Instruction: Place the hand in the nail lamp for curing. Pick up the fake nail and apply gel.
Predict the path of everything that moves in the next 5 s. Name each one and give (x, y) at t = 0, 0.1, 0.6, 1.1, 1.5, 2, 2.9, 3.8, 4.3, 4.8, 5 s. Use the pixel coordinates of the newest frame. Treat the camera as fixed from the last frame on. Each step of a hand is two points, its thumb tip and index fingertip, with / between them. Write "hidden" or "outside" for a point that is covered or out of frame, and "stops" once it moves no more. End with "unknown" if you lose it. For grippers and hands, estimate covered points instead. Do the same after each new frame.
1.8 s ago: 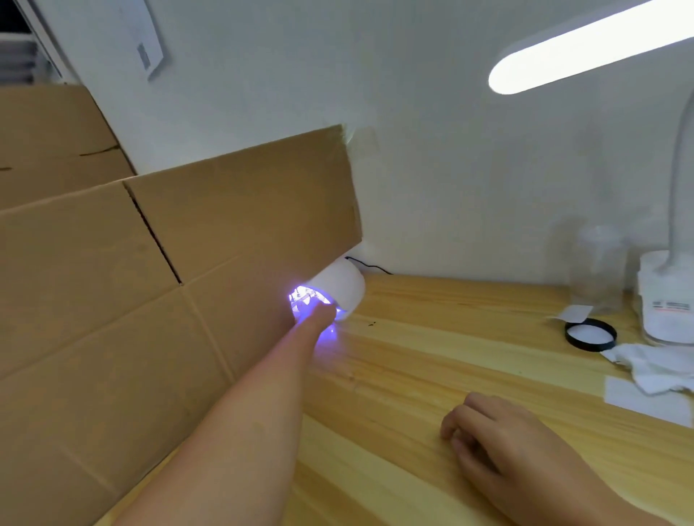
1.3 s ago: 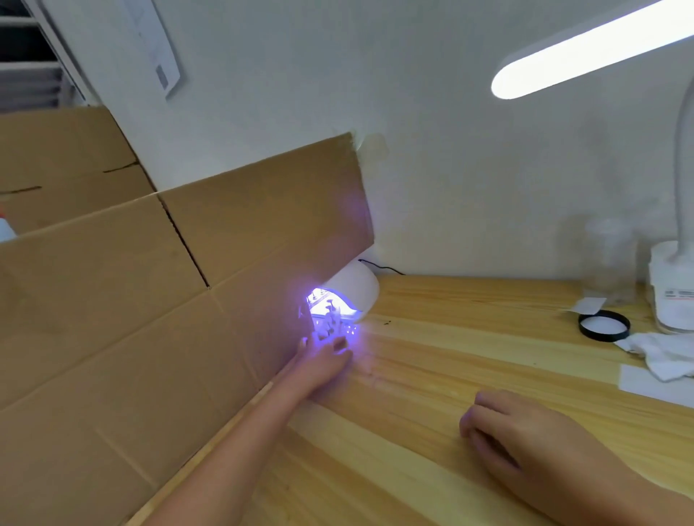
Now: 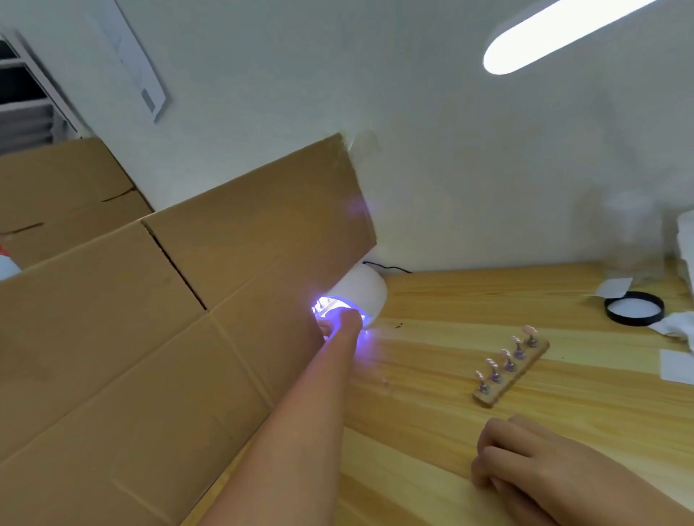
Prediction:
wooden nail holder strip: (512, 372) (512, 372) (512, 372) (512, 372) (512, 372) (512, 372) (512, 372) (589, 361) outside outside outside
wooden nail holder strip: hidden hidden hidden hidden hidden (342, 325) (423, 335) (560, 389) (688, 449) (693, 449) outside
pink fake nail on metal stand: hidden hidden hidden hidden hidden hidden hidden hidden (601, 409) (610, 405) (617, 408)
pink fake nail on metal stand: hidden hidden hidden hidden hidden hidden hidden hidden (637, 416) (647, 414) (654, 415)

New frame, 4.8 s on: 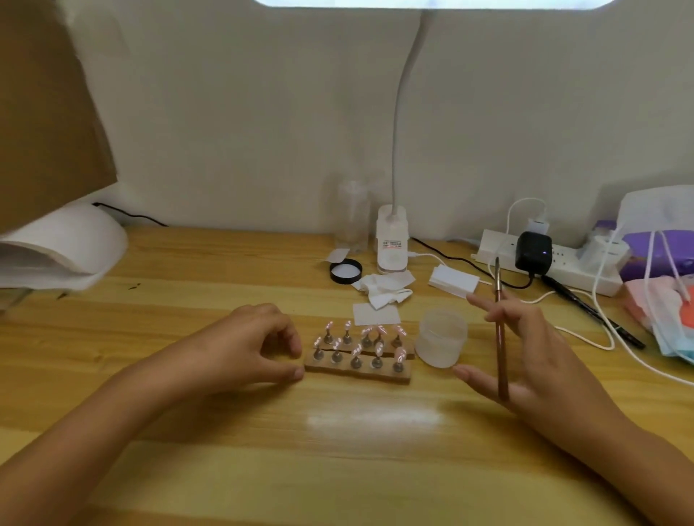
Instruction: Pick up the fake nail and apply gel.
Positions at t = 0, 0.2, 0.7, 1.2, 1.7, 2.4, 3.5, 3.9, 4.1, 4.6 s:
wooden nail holder strip: (363, 347) (363, 347) (363, 347) (363, 347) (363, 347) (396, 303) (419, 347) stops
wooden nail holder strip: (357, 368) (360, 369) (380, 378) (444, 464) stops
brown-handled nail brush: (501, 330) (527, 334) (543, 338) (520, 340) (506, 356) (513, 351) (533, 337) (522, 338) stops
frosted gel jar: (441, 337) (441, 337) (441, 337) (461, 335) (429, 369) stops
pink fake nail on metal stand: (318, 346) (321, 347) (338, 359) (392, 429) stops
pink fake nail on metal stand: (337, 348) (341, 348) (359, 360) (418, 436) stops
left hand: (304, 373)/(302, 349) (314, 376)/(309, 356) (338, 385)/(331, 371) (391, 475)/(392, 417) (393, 482)/(396, 406) (373, 333)/(390, 337) (364, 315)/(364, 303) (374, 313)/(370, 310) (359, 308)/(358, 302) (376, 283)/(392, 265)
right hand: (454, 376)/(480, 319) (496, 330)/(498, 315) (499, 326)/(484, 302) (468, 366)/(484, 291) (461, 383)/(458, 307) (473, 362)/(461, 309) (490, 343)/(482, 304) (482, 350)/(471, 310) (481, 352)/(467, 313) (480, 355)/(466, 318)

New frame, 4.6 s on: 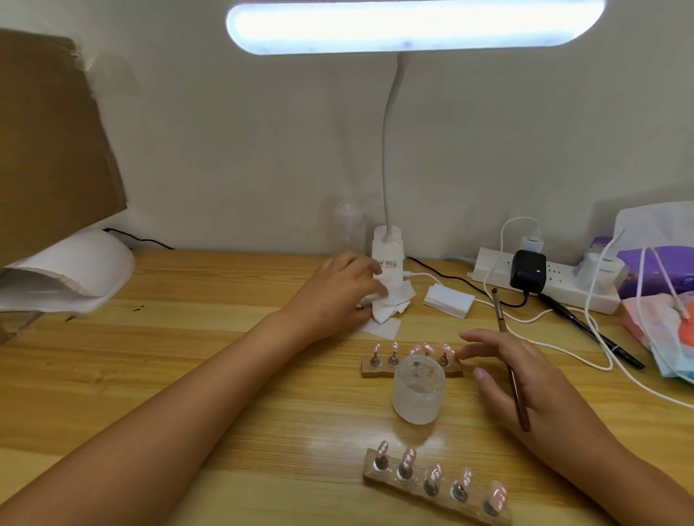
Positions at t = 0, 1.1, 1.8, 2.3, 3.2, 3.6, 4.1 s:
wooden nail holder strip: (434, 488) (434, 488) outside (415, 508) outside stops
brown-handled nail brush: (510, 361) (515, 354) (540, 347) (529, 335) (532, 333) stops
pink fake nail on metal stand: (382, 452) (382, 452) (408, 448) (438, 439) (442, 451) (439, 455) (405, 400)
pink fake nail on metal stand: (408, 460) (408, 460) (424, 476) (431, 462) (442, 489) stops
crumpled white tissue: (390, 299) (379, 321) stops
left hand: (371, 302)/(387, 284) (379, 365)/(379, 308) (400, 467)/(413, 437) (423, 467)/(438, 438) (443, 473)/(439, 455) (446, 479)/(434, 456) (419, 425)/(409, 421)
right hand: (472, 376)/(457, 337) (478, 369)/(465, 329) (530, 323)/(513, 327) (536, 318)/(512, 325) (538, 319)/(513, 318) (527, 326)/(507, 321) (530, 320)/(507, 319)

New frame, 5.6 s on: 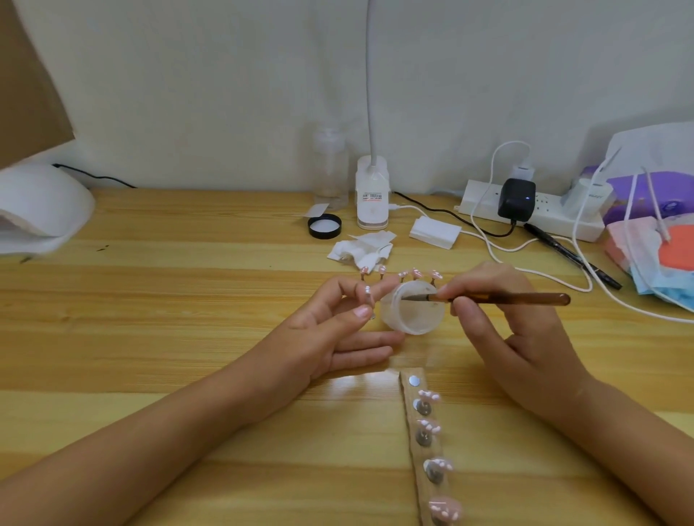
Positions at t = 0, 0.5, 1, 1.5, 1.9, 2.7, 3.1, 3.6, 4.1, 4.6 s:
brown-handled nail brush: (486, 298) (516, 276) (536, 261) (531, 267) (524, 279) (545, 273) (531, 298) (522, 301) (513, 304) (523, 307)
frosted gel jar: (412, 308) (402, 299) stops
pink fake nail on metal stand: (368, 293) (360, 286) (361, 286) (362, 287) (362, 287) (401, 326) (405, 331) (403, 333) (401, 337) (395, 325)
left hand: (368, 312)/(370, 310) (366, 306)/(368, 305) (365, 306)/(367, 308) (365, 306)/(367, 306) (365, 305)/(367, 306) (396, 343)/(403, 342) (401, 352)/(407, 345) (400, 353)/(403, 343) (399, 349)/(406, 343) (403, 344)/(403, 334)
right hand: (459, 296)/(440, 288) (495, 276)/(476, 274) (524, 266)/(504, 265) (518, 266)/(493, 261) (511, 280)/(485, 283) (511, 280)/(500, 275) (509, 302)/(493, 297) (514, 303)/(485, 300) (503, 304)/(477, 307) (509, 309)/(487, 309)

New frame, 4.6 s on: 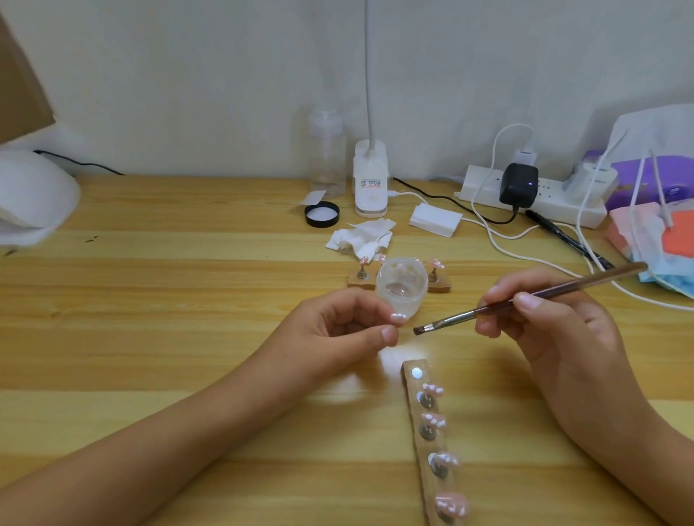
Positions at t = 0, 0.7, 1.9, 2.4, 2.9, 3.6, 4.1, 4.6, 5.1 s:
brown-handled nail brush: (530, 298) (520, 293) (520, 303) (522, 293) (516, 305) (528, 294) (522, 299) (526, 295) (519, 298)
pink fake nail on metal stand: (398, 318) (398, 319) (396, 323) (398, 333) (400, 329) (399, 320) (403, 326) (404, 337) (403, 343)
left hand: (407, 337)/(406, 327) (401, 342)/(399, 335) (404, 346)/(399, 344) (402, 348)/(406, 340) (403, 345)/(405, 340) (394, 327)/(399, 325) (399, 333)/(404, 332) (397, 344)/(402, 342) (403, 350)/(403, 346)
right hand: (516, 300)/(494, 301) (508, 295)/(474, 287) (508, 304)/(470, 298) (525, 287)/(480, 288) (516, 293)/(476, 301) (511, 299)/(484, 298) (506, 304)/(478, 301) (501, 297)/(478, 294) (497, 302)/(472, 300)

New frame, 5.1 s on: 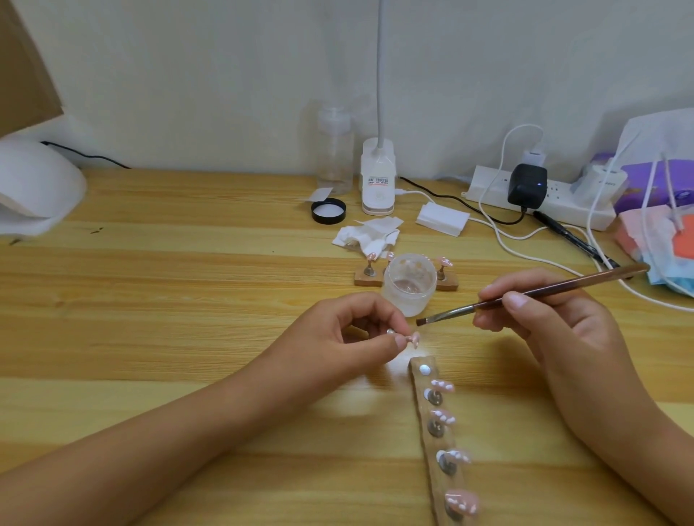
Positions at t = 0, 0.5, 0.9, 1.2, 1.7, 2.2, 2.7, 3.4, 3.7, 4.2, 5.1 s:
brown-handled nail brush: (532, 295) (536, 298) (554, 285) (533, 287) (525, 293) (523, 293) (550, 276) (553, 280) (549, 282) (554, 282) (554, 300)
pink fake nail on metal stand: (413, 338) (413, 331) (418, 332) (418, 333) (417, 336) (417, 338) (429, 324) (436, 361) stops
pink fake nail on metal stand: (439, 388) (439, 388) (439, 388) (439, 388) (439, 388) (439, 388) (439, 388) (439, 388) (442, 387) (413, 324) (381, 276)
left hand: (413, 345)/(413, 342) (411, 340)/(420, 335) (411, 342)/(417, 340) (412, 345)/(418, 341) (412, 343)/(419, 339) (412, 346)/(420, 343) (429, 339)/(426, 336) (429, 388)/(432, 377) (447, 404)/(441, 390) (413, 347)/(417, 343) (384, 293)/(390, 299)
right hand: (509, 299)/(484, 297) (519, 305)/(487, 301) (522, 288)/(503, 287) (507, 296)/(500, 296) (513, 307)/(490, 296) (502, 306)/(490, 297) (516, 287)/(497, 274) (516, 290)/(498, 272) (510, 290)/(493, 274) (535, 276)/(498, 274) (525, 299)/(497, 285)

